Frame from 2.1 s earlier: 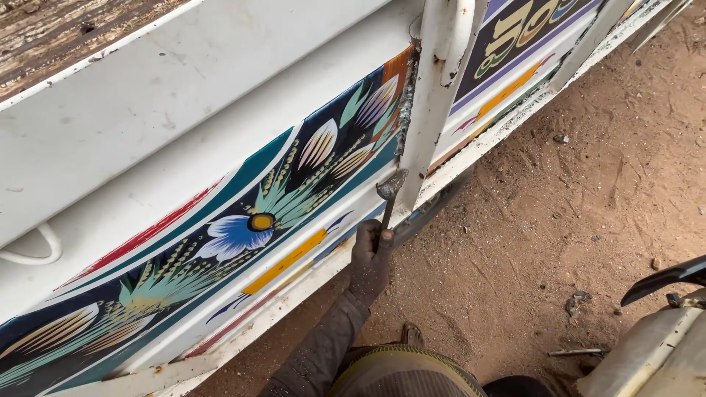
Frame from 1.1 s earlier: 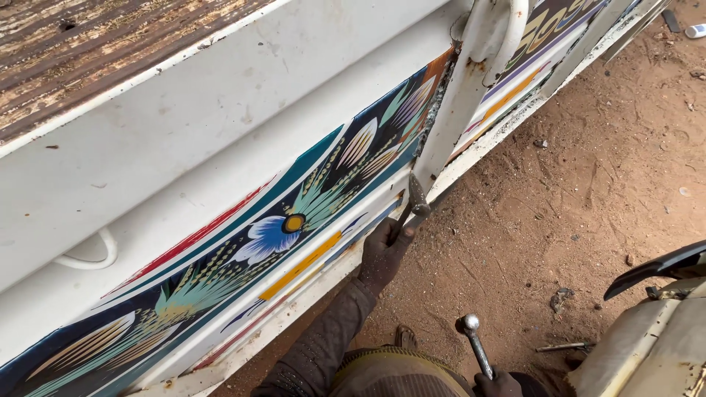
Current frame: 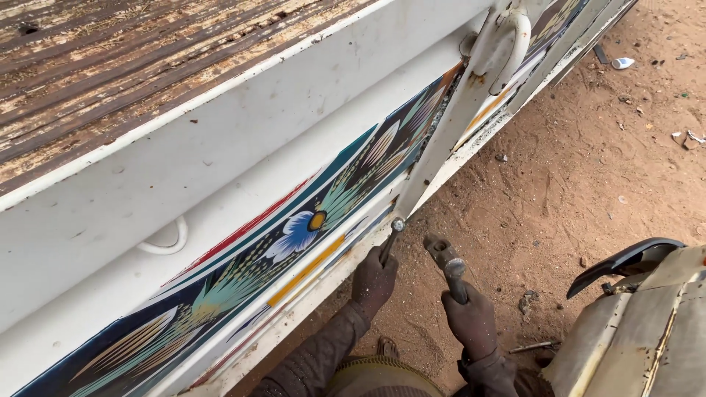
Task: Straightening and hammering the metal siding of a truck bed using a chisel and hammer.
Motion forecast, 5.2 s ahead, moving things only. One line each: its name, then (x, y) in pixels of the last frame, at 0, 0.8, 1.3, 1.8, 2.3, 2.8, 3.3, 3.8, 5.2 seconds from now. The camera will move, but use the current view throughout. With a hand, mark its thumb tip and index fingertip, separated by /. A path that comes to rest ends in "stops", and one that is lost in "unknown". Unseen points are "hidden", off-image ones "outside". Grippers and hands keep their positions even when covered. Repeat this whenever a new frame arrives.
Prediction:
small chisel with thin metal handle: (395, 229) (405, 197) (409, 201) (399, 213) (405, 204) (398, 229) (412, 204) (409, 207) (400, 224)
heavy steel hammer: (447, 261) (462, 299) (566, 379) (404, 299) (611, 311) (450, 257) (463, 278) (507, 363) (431, 273)
left hand: (396, 256)/(391, 259) (405, 212)/(401, 224) (404, 218)/(398, 221) (397, 231)/(390, 239) (398, 223)/(391, 225) (394, 242)/(386, 243) (408, 217)/(396, 215) (405, 223)/(394, 222) (398, 237)/(388, 237)
right hand: (446, 292)/(451, 291) (453, 336)/(460, 346) (527, 331)/(524, 337) (427, 298)/(437, 303) (604, 353)/(606, 376) (434, 289)/(442, 299) (446, 306)/(454, 313) (476, 294)/(474, 297) (426, 282)/(429, 277)

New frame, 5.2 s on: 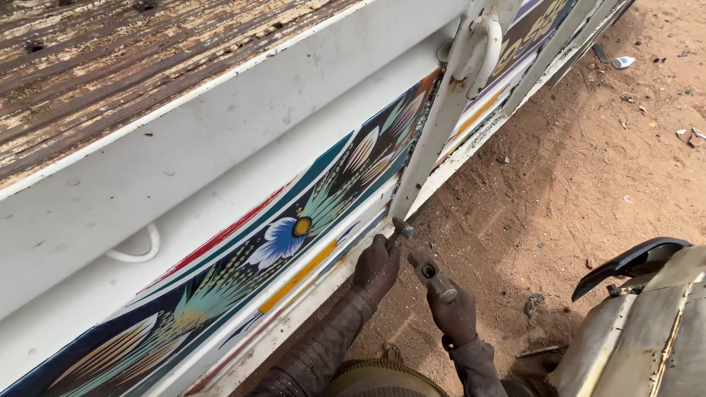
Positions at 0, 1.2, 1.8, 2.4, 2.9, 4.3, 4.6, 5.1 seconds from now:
small chisel with thin metal handle: (399, 229) (394, 212) (386, 259) (407, 243) (394, 232) (400, 224) (394, 231) (400, 224)
heavy steel hammer: (432, 277) (522, 299) (520, 282) (486, 313) (473, 297) (570, 298) (436, 244) (483, 285)
left hand: (397, 242)/(388, 243) (398, 225)/(391, 233) (395, 274)/(392, 272) (411, 280)/(409, 283) (403, 265)/(403, 274) (399, 249)/(391, 256) (398, 254)/(392, 267) (395, 248)/(395, 256)
right hand: (428, 286)/(431, 281) (507, 316)/(517, 329) (489, 317)/(490, 323) (484, 356)/(487, 367) (484, 336)/(492, 342) (554, 341)/(558, 340) (428, 284)/(436, 293) (460, 319)/(470, 333)

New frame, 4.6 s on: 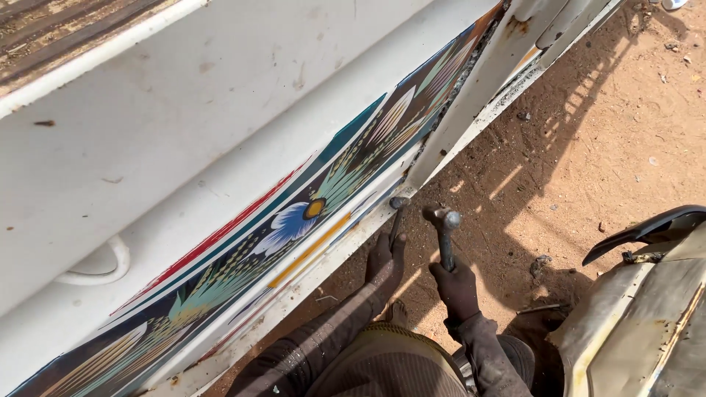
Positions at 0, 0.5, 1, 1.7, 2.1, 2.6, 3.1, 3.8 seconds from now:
small chisel with thin metal handle: (398, 208) (405, 202) (412, 201) (416, 203) (408, 203) (410, 207) stops
heavy steel hammer: (442, 224) (490, 268) (470, 274) (455, 250) (599, 349) (580, 280) (491, 272) (471, 256)
left hand: (402, 234)/(395, 247) (399, 227)/(398, 235) (412, 224)/(411, 226) (413, 225)/(411, 219) (409, 226)/(408, 228) (410, 228)/(406, 223) (411, 227)/(410, 233) (408, 231)/(403, 237)
right hand: (432, 266)/(440, 276) (463, 302)/(472, 317) (474, 275)/(488, 278) (462, 257)/(466, 255) (541, 285)/(543, 302) (578, 310)/(569, 318) (480, 269)/(487, 264) (465, 298)/(472, 308)

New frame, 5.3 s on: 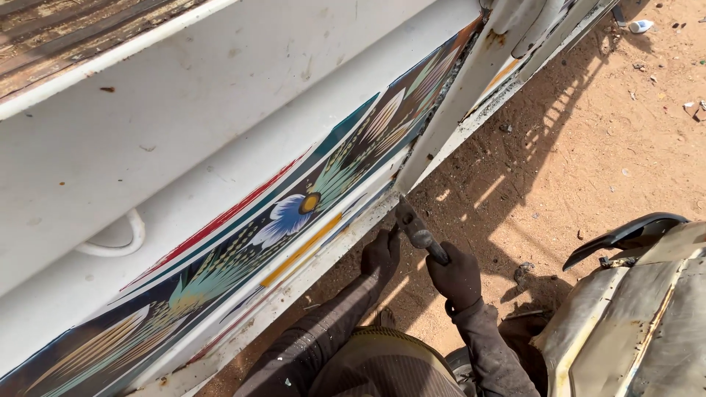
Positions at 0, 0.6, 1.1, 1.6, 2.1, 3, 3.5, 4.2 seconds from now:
small chisel with thin metal handle: (398, 216) (391, 207) (399, 200) (392, 203) (395, 199) (389, 217) (393, 210) (398, 213)
heavy steel hammer: (416, 228) (460, 283) (434, 229) (483, 294) (416, 244) (443, 277) (504, 282) (468, 236)
left hand: (396, 234)/(393, 239) (390, 225)/(393, 228) (397, 222)/(397, 220) (391, 223)/(393, 220) (393, 220)/(394, 225) (382, 239)/(377, 250) (387, 234)/(381, 251) (397, 235)/(383, 250)
right hand: (431, 260)/(436, 259) (455, 291)/(463, 283) (441, 257)/(450, 261) (470, 277)/(473, 275) (432, 261)/(439, 268) (442, 310)/(450, 313) (474, 291)/(489, 300) (463, 283)/(471, 288)

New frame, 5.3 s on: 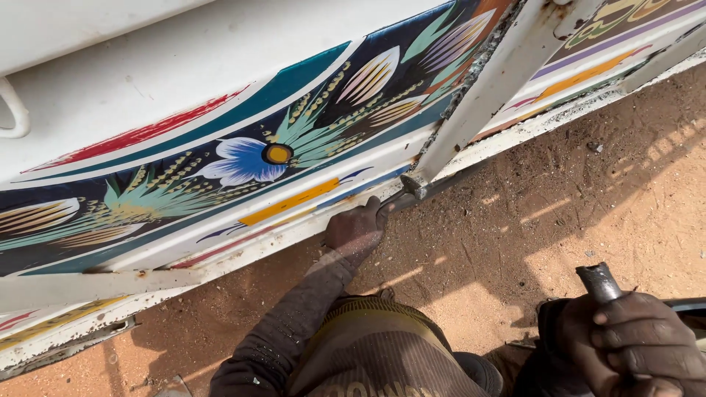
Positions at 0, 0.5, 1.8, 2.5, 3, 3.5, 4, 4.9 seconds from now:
small chisel with thin metal handle: (408, 190) (414, 198) (403, 197) (394, 190) stops
heavy steel hammer: (607, 296) (454, 255) (487, 230) (499, 260) (616, 314) (489, 214) (632, 222) (633, 310)
left hand: (391, 208)/(377, 207) (397, 216)/(380, 211) (389, 219)/(368, 216) (383, 213)/(362, 215) (379, 215)/(358, 216) (375, 216)/(355, 216) (372, 216)/(352, 219) (379, 214)/(357, 220)
right hand: (606, 344)/(590, 336) (442, 280)/(451, 287) (469, 264)/(479, 275) (463, 249)/(469, 256) (538, 257)/(550, 279) (458, 244)/(466, 246) (660, 256)/(640, 260) (574, 253)/(572, 268)

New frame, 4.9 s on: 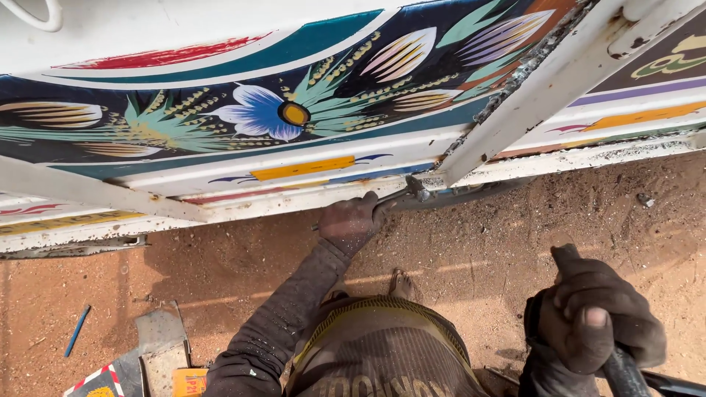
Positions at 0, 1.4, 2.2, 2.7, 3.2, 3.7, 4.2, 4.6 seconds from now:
small chisel with thin metal handle: (408, 190) (403, 193) (399, 192) (400, 196) (403, 194) (390, 195) (400, 190) (397, 198)
heavy steel hammer: (620, 369) (528, 315) (542, 276) (459, 229) (625, 373) (500, 231) (615, 354) (458, 259)
left hand: (392, 208)/(369, 208) (386, 210)/(362, 209) (385, 211)/(361, 212) (385, 212)/(362, 213) (389, 211)/(367, 209) (377, 211)/(355, 212) (389, 207)/(365, 209) (385, 211)/(362, 213)
right hand: (575, 295)/(570, 311) (478, 268)/(487, 280) (478, 273)/(485, 285) (436, 264)/(446, 273) (547, 287)/(553, 310) (452, 270)/(464, 280) (536, 286)/(540, 307) (431, 275)/(438, 274)

